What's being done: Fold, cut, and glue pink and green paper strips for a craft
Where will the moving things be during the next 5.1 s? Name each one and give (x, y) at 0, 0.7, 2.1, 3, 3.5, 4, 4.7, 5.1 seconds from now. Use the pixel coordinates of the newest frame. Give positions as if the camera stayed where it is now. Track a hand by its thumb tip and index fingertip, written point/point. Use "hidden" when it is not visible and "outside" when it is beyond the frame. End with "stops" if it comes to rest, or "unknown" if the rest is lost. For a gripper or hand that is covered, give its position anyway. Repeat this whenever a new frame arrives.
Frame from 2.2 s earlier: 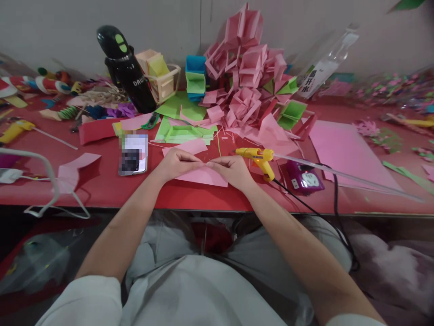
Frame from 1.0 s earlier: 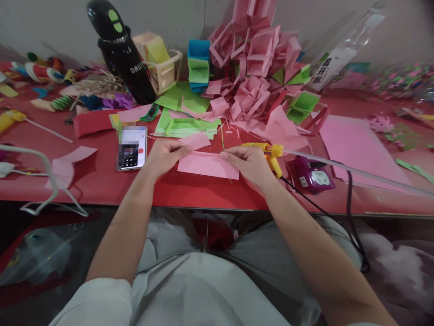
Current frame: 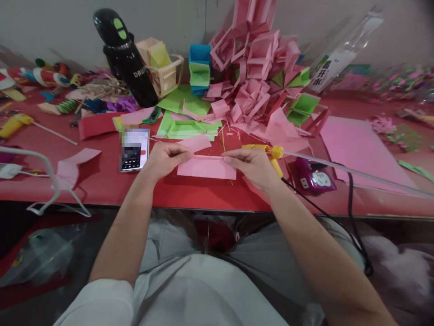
pink paper strip: (207, 168) (204, 175) (203, 179) (201, 183) (203, 182) (203, 179) stops
left hand: (194, 156)/(192, 155) (203, 167)/(203, 166) (194, 169)/(196, 169) unknown
right hand: (223, 159)/(221, 155) (211, 167)/(212, 165) (215, 170)/(213, 170) (209, 175)/(208, 176) (210, 173)/(205, 174) (209, 170)/(205, 170) stops

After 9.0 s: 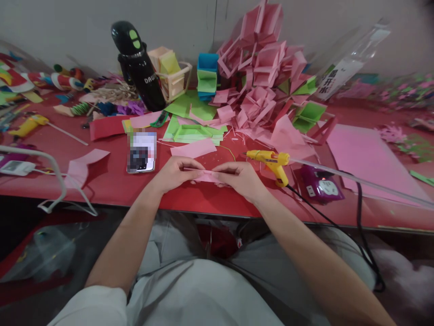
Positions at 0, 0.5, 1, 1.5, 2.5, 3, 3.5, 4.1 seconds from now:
pink paper strip: (208, 177) (208, 174) (207, 173) (206, 164) (214, 176) (216, 179) (213, 182) (212, 184)
left hand: (206, 174)/(205, 172) (205, 169)/(203, 170) (204, 173)/(202, 171) (207, 161)/(201, 159) (209, 190)/(208, 183) (218, 193)/(210, 186) (213, 202)/(217, 162) (214, 205)/(215, 162)
right hand: (212, 175)/(212, 173) (213, 172)/(213, 171) (212, 173)/(211, 173) (209, 173)/(213, 173) (217, 163)/(217, 166) (214, 166)/(215, 173) (205, 171)/(210, 165) (207, 171)/(208, 165)

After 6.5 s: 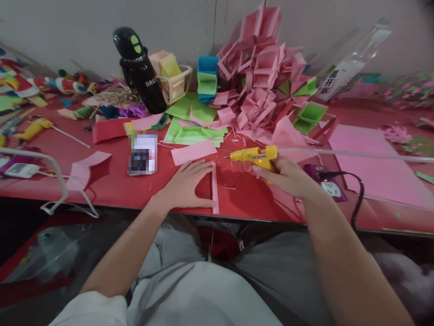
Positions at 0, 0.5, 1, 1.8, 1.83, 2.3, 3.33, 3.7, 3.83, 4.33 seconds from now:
yellow hot glue gun: (257, 156) (242, 160) (242, 160) (243, 169) (243, 170) (244, 180) (268, 169) (266, 150) (266, 150) (268, 153)
right hand: (253, 168)/(251, 166) (239, 170)/(240, 172) (239, 172)/(239, 172) (241, 180)/(253, 184) (241, 181)/(254, 185) (243, 193)/(256, 196) (266, 181)/(262, 175) (259, 161)/(262, 154) (258, 165)/(263, 157) (275, 182)/(289, 189)

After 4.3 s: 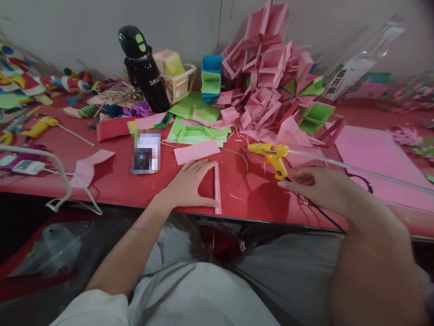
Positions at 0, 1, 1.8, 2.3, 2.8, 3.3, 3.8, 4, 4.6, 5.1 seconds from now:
right hand: (279, 183)/(294, 191) (231, 201)/(217, 195) (232, 199)/(229, 206) (231, 197)/(219, 193) (231, 195)/(218, 190) (233, 194)/(218, 189) (234, 193)/(218, 188) (234, 193)/(218, 187) (236, 186)/(221, 178) (234, 184)/(220, 177)

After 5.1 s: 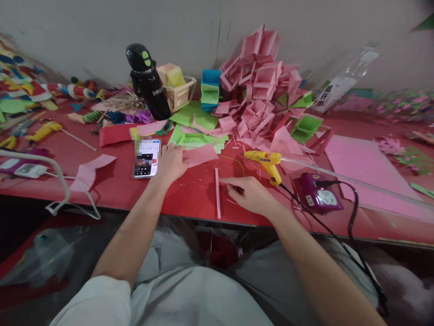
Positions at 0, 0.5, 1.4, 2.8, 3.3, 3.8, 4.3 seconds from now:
pink paper strip: (197, 156) (206, 157) (216, 168) (217, 174) stops
left hand: (187, 160)/(186, 154) (200, 152)/(206, 152) (208, 165)/(209, 160) (214, 163)/(212, 162) stops
right hand: (230, 189)/(218, 183) (231, 161)/(230, 153) (233, 164)/(233, 162) (225, 166)/(222, 166) stops

